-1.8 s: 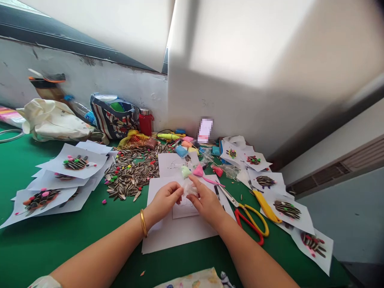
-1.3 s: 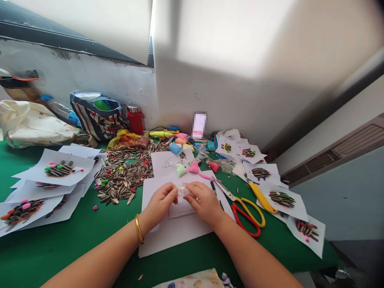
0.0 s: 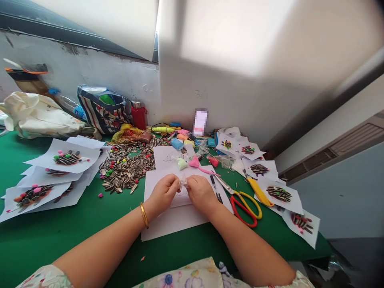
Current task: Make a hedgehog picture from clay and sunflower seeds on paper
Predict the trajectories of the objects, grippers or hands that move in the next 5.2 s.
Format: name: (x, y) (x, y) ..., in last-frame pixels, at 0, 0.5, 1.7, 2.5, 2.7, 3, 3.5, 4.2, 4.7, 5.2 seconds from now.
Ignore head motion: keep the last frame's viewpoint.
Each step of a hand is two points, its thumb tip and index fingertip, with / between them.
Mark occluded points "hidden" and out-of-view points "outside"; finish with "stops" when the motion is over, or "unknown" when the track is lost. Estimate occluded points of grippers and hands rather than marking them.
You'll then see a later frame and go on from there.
left hand: (179, 180)/(179, 189) (179, 181)/(178, 186) (182, 185)/(180, 184) (182, 186)/(181, 182) (183, 185)/(184, 181) (183, 186)/(185, 180) (184, 189)/(183, 186) (183, 184)/(179, 190) (182, 184)/(181, 188) (184, 187)/(182, 188)

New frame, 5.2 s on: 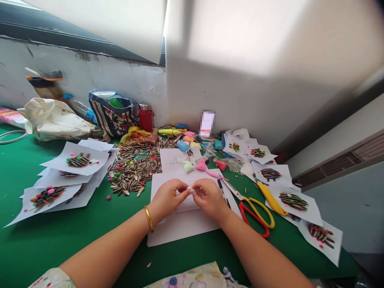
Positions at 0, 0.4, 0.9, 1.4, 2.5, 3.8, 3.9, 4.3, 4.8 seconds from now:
small plastic bag of white clay: (194, 191) (195, 191) (195, 190) (196, 192) (205, 182) (217, 169) stops
small piece of white clay: hidden hidden (191, 189) (190, 189) (183, 182) (188, 188) stops
left hand: (191, 191)/(189, 193) (191, 192)/(190, 192) (189, 189)/(190, 188) (189, 189)/(189, 189) (188, 183)/(186, 179) (192, 187)/(188, 195) (193, 187)/(191, 195) (190, 183)/(188, 189) (192, 187)/(192, 191)
right hand: (196, 192)/(193, 191) (194, 193)/(192, 193) (195, 191)/(193, 189) (196, 192)/(193, 191) (204, 184)/(201, 179) (190, 192)/(188, 186) (190, 191)/(188, 187) (191, 189)/(189, 180) (194, 188)/(190, 187)

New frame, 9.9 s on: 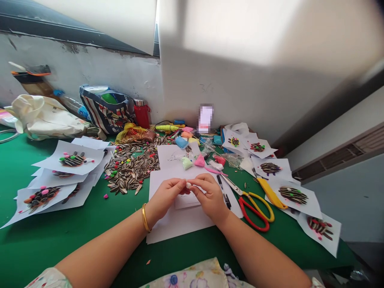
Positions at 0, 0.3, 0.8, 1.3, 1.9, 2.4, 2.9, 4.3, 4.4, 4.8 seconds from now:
left hand: (188, 181)/(191, 190) (189, 182)/(190, 187) (192, 187)/(192, 191) stops

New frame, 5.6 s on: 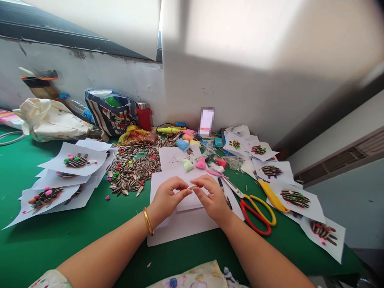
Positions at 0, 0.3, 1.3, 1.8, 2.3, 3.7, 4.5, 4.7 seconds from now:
red and yellow scissors: (248, 199) (248, 199) (248, 199) (248, 199) (248, 199) (248, 199) (267, 215) (272, 226)
small piece of white clay: (191, 187) (192, 186) (192, 187) (192, 187) (188, 188) (187, 188) (184, 183) (185, 184)
left hand: (193, 189)/(188, 192) (193, 188)/(188, 191) (192, 189)/(190, 189) (192, 188)/(190, 188) (189, 183)/(188, 185) (188, 183)/(185, 184) stops
right hand: (195, 187)/(191, 184) (195, 187)/(193, 190) (192, 189)/(190, 192) (191, 189)/(190, 191) (193, 189)/(193, 185) (201, 191)/(198, 183) (271, 223)/(267, 207) (265, 231)/(256, 212)

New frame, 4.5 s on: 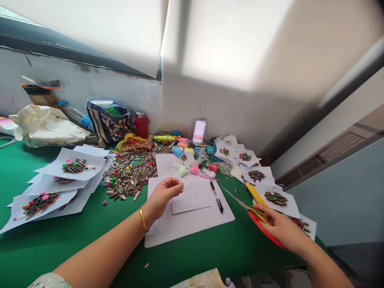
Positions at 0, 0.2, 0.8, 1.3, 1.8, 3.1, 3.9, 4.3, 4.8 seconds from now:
red and yellow scissors: (253, 213) (256, 219) (201, 214) (201, 215) (206, 216) (211, 214) (239, 200) (237, 204) (237, 204)
right hand: (257, 220)/(253, 207) (251, 226)/(244, 211) (198, 226)/(194, 206) (198, 223)/(193, 210) (201, 222)/(197, 211) (204, 222)/(204, 209) (241, 206)/(236, 192) (224, 183)/(222, 184) (213, 173)/(211, 170)

